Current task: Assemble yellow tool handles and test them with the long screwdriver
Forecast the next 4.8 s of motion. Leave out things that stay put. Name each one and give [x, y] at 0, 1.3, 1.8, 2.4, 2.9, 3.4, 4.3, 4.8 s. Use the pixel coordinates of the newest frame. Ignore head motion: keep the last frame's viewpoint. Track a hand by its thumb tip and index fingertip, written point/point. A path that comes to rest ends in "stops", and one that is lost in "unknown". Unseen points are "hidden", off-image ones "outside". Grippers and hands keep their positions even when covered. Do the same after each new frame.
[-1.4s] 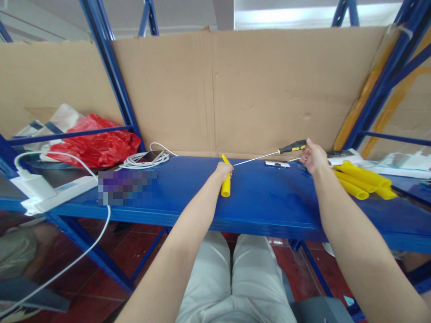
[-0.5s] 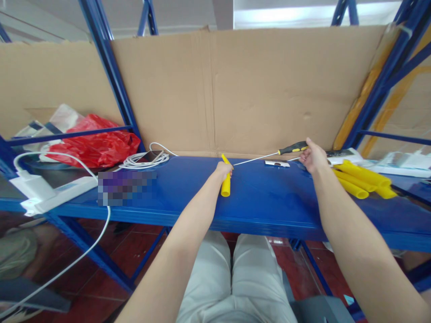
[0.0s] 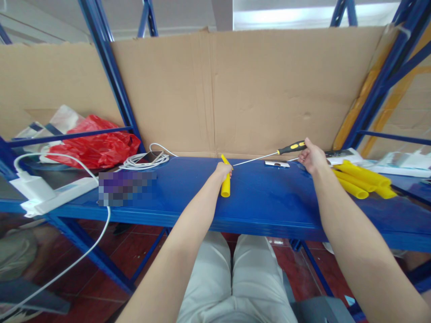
yellow T-shaped tool handle: [226, 178] [227, 178] [232, 175] [240, 176] stops
long black and yellow screwdriver: [277, 152] [278, 158] [254, 173] stops
left hand: [231, 169]/[234, 167] [232, 168]/[234, 167] [235, 171]/[236, 158] [243, 174]/[252, 164] stops
right hand: [303, 133]/[309, 147] [301, 142]/[308, 150] [275, 172]/[281, 169] [280, 171]/[275, 169] [281, 171]/[277, 172] [281, 173]/[279, 170] [290, 171]/[287, 172] unknown

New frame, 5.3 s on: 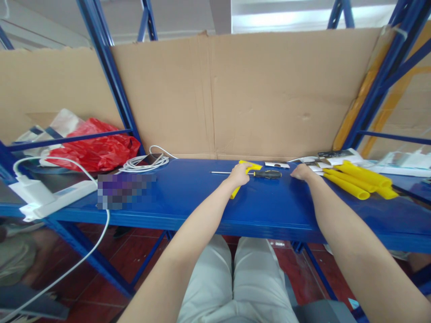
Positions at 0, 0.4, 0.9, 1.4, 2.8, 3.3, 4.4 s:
yellow T-shaped tool handle: [240, 178] [243, 174] [248, 166] [244, 167] [239, 177] [239, 177] [247, 175]
left hand: [244, 174]/[251, 166] [244, 172]/[253, 164] [247, 172]/[256, 164] [244, 169]/[253, 160] [246, 174]/[247, 158] [247, 174]/[247, 158] [257, 172]/[258, 156]
right hand: [291, 174]/[292, 175] [260, 159]/[261, 161] [257, 163]/[258, 165] [257, 159]/[259, 162] [286, 170]/[282, 168] [283, 173]/[280, 176] [254, 154]/[260, 155]

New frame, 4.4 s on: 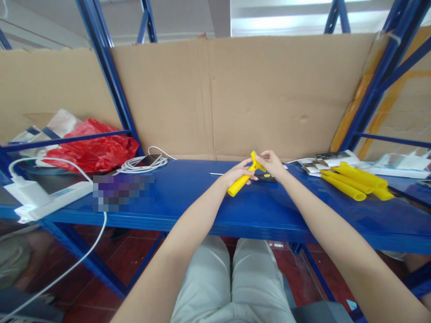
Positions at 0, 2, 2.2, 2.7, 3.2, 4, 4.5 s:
yellow T-shaped tool handle: [245, 177] [234, 178] stops
long black and yellow screwdriver: [255, 175] [290, 154] stops
left hand: [255, 174]/[257, 157] [239, 172]/[234, 160] [239, 173]/[234, 160] [241, 172]/[237, 159] stops
right hand: [253, 155]/[259, 157] [317, 145]/[318, 148] stops

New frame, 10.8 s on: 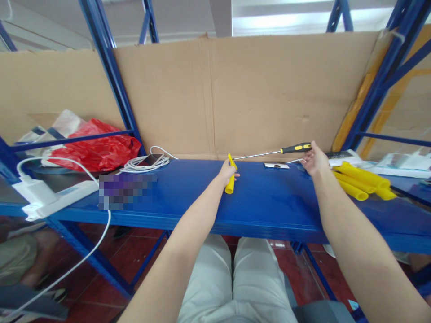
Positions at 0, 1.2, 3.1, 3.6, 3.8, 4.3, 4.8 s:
long black and yellow screwdriver: [279, 151] hidden [283, 156] [284, 162] [282, 166] [277, 174] [279, 175]

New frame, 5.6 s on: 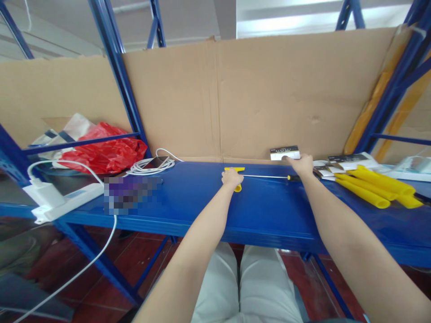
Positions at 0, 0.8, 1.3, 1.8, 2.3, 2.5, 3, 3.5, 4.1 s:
yellow T-shaped tool handle: [236, 178] [227, 170] [229, 167] [231, 164] [248, 173] [253, 175] [258, 175] stops
black and white card sleeve: [285, 153] [255, 159] [243, 166] [241, 165] [243, 163] [247, 160] [252, 151] [256, 157] [257, 154]
left hand: [239, 178]/[237, 172] [226, 163]/[226, 161] unknown
right hand: [284, 157]/[293, 158] [260, 161]/[261, 161] [249, 168]/[250, 166] [247, 168]/[246, 166] [248, 165]/[248, 163] [251, 163]/[251, 161] [256, 154]/[258, 154] [257, 161]/[263, 157] [259, 155]/[269, 157]

